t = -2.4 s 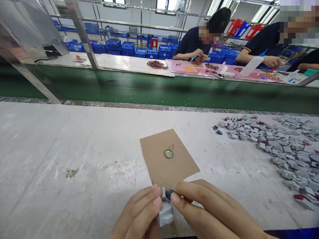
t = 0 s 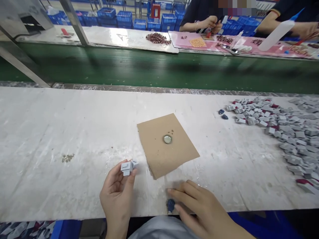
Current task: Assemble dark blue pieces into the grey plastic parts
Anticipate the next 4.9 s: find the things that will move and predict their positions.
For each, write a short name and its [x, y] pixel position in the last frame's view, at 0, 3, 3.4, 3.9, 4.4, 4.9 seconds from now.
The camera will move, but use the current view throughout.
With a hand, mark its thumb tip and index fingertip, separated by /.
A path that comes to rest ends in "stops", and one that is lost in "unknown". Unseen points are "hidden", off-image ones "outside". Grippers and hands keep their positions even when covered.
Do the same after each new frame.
grey plastic part: [128, 168] hidden outside outside outside [159, 220]
dark blue piece: [170, 204] outside outside outside outside [173, 222]
right hand: [178, 203]/[167, 193] [159, 183]/outside [168, 192]/[150, 238] [169, 211]/outside [169, 186]/[161, 220] [175, 230]/[174, 231]

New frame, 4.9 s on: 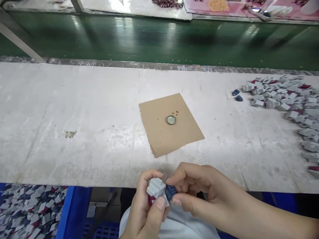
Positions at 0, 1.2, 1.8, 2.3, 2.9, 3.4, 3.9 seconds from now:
grey plastic part: [157, 190] [157, 202] [172, 197] [186, 216] [165, 179] [160, 182] [157, 191]
dark blue piece: [170, 193] [174, 217] hidden hidden [176, 168] [174, 174] [170, 178]
left hand: [161, 195]/[164, 178] [157, 202]/[162, 188] [179, 204]/[182, 183] [177, 206]/[168, 177] [162, 187]/[160, 165] [162, 180]/[157, 169] [163, 191]/[155, 177]
right hand: [172, 199]/[171, 199] [166, 232]/[191, 230] [160, 136]/[142, 165] [176, 146]/[158, 198] [185, 149]/[170, 159] [174, 180]/[164, 172] [178, 187]/[160, 181]

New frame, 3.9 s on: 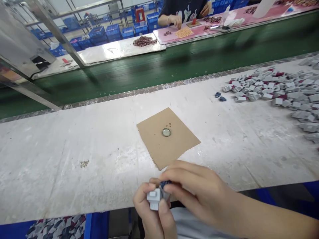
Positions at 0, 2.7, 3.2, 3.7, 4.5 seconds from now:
grey plastic part: [156, 198] [160, 211] [169, 213] [176, 221] [174, 195]
dark blue piece: [165, 185] [166, 199] hidden hidden hidden
left hand: [161, 196]/[153, 186] [170, 213]/[174, 205] [180, 219]/[183, 201] [185, 219]/[185, 210] [186, 196]/[185, 194]
right hand: [170, 190]/[157, 188] [168, 201]/[163, 212] [140, 163]/[141, 196] [156, 157]/[159, 208] [163, 151]/[160, 194]

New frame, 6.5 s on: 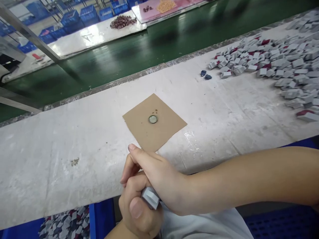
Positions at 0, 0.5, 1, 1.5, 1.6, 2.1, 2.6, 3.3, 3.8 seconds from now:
grey plastic part: hidden [128, 157] [126, 164] [130, 173] [131, 178] [128, 174] [130, 169] [154, 188] [126, 172]
dark blue piece: hidden [139, 156] [132, 157] [140, 172] [141, 175] [140, 172] [138, 168] [136, 172] [133, 176]
right hand: [132, 145]/[129, 180] [136, 115]/[118, 137] [125, 134]/[130, 145] [137, 178]/[145, 181] [138, 181]/[147, 183] [129, 171]/[140, 173] [129, 131]/[124, 146] [134, 153]/[131, 183] [125, 142]/[115, 173]

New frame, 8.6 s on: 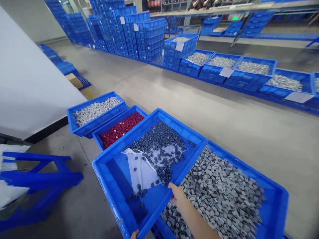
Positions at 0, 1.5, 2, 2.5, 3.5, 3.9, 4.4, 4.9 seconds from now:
blue crate of dark blue pieces: [149, 169] hidden outside outside outside outside outside hidden

